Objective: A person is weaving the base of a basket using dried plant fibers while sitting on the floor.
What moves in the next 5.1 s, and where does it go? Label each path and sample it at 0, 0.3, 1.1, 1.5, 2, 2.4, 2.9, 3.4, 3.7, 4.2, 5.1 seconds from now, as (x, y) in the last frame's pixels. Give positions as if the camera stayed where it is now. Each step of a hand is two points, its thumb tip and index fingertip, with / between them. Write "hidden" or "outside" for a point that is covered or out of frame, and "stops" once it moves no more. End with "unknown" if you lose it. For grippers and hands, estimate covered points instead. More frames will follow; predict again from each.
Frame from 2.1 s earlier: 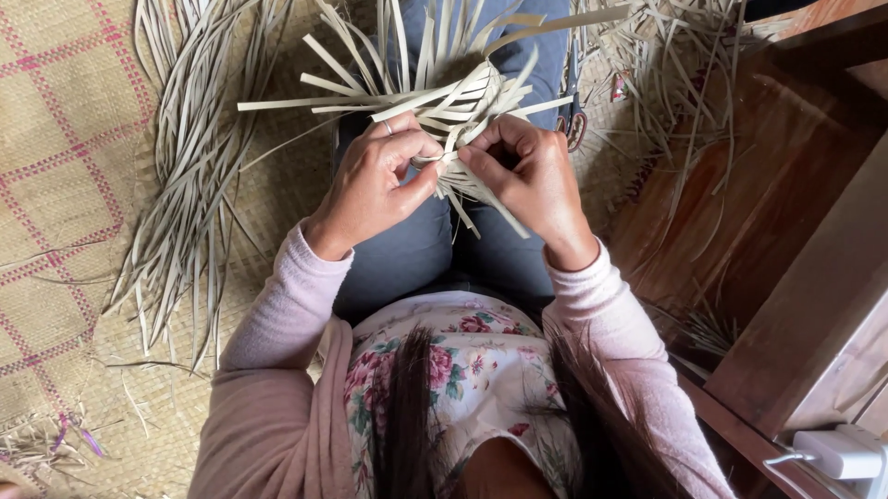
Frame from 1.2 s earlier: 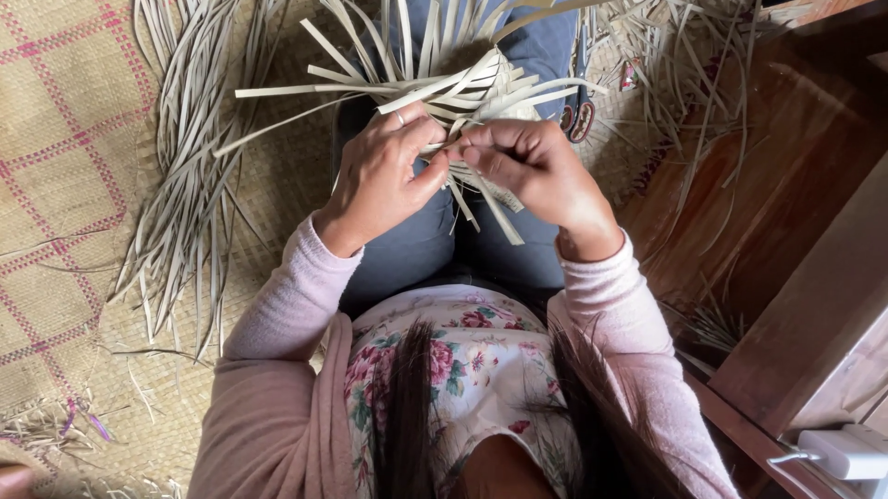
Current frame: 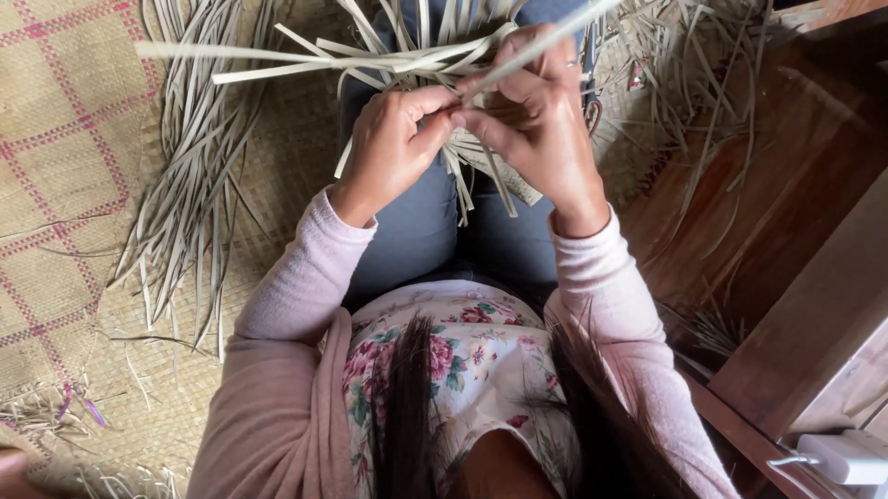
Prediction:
partly woven palm fiber basket: (472, 100) (472, 102) (473, 94) (476, 100) (484, 90) (487, 90) (477, 87) (485, 100) (492, 96) (492, 94) (496, 89)
left hand: (457, 117)/(458, 127) (461, 115)/(463, 123) (457, 121)/(449, 137) (454, 119)/(457, 129) (455, 134)/(460, 134) (451, 134)/(458, 140) (466, 133)/(458, 133) (464, 127)/(469, 131) (461, 128)/(455, 124) (460, 126)/(467, 116) (437, 101)/(442, 103)
right hand: (451, 120)/(464, 83) (479, 94)/(473, 87) (459, 79)/(467, 79) (496, 94)/(512, 82) (467, 130)/(472, 96) (458, 149)/(456, 135) (480, 120)/(478, 106) (504, 107)/(503, 101) (492, 143)/(487, 120) (484, 102)/(486, 99) (456, 148)/(444, 142)

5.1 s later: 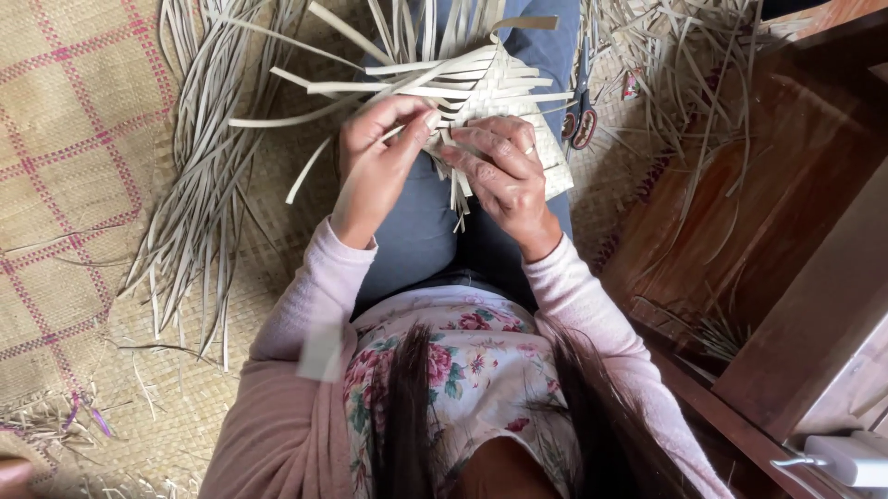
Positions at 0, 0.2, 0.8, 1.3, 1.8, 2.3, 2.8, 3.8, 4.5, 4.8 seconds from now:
partly woven palm fiber basket: (488, 100) (491, 97) (488, 97) (468, 102) (465, 114) (442, 98) (425, 103) (416, 102) (411, 106) (408, 104)
dark-handled scissors: (581, 105) (581, 105) (581, 105) (581, 105) (586, 96) (583, 133) (525, 235) (509, 223) (511, 228) (497, 223)
left hand: (431, 112)/(436, 115) (412, 128)/(404, 116) (413, 159)/(446, 133) (436, 125)/(457, 108) (460, 132)/(470, 124) (403, 132)/(432, 113) (446, 154)/(429, 124) (462, 172)/(426, 123) (429, 150)/(425, 108) (441, 158)/(421, 100)
right hand: (450, 157)/(439, 152) (448, 159)/(439, 151) (480, 150)/(481, 124) (537, 112)/(539, 84) (569, 126)/(594, 122) (587, 146)/(587, 126) (514, 271)/(520, 214) (499, 260)/(502, 207) (500, 272)/(509, 213) (486, 264)/(492, 208)

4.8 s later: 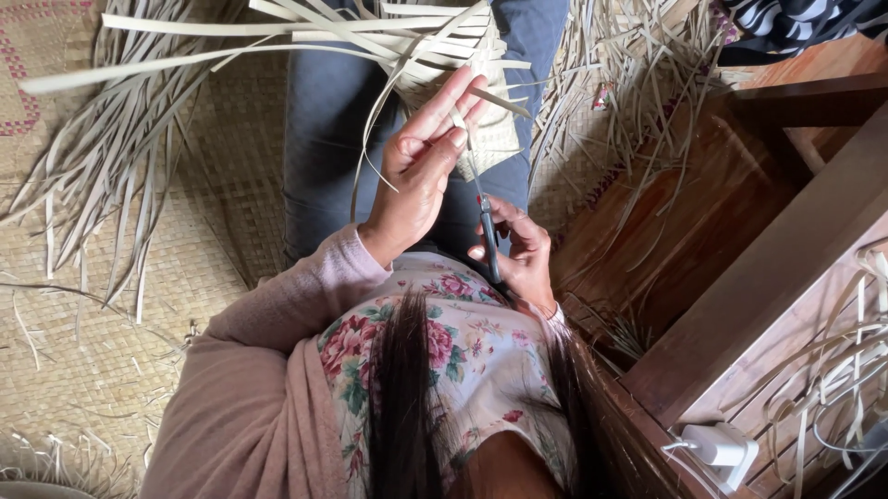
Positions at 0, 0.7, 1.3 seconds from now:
right hand: (467, 254)/(484, 198) (465, 245)/(487, 190) (472, 235)/(490, 191)

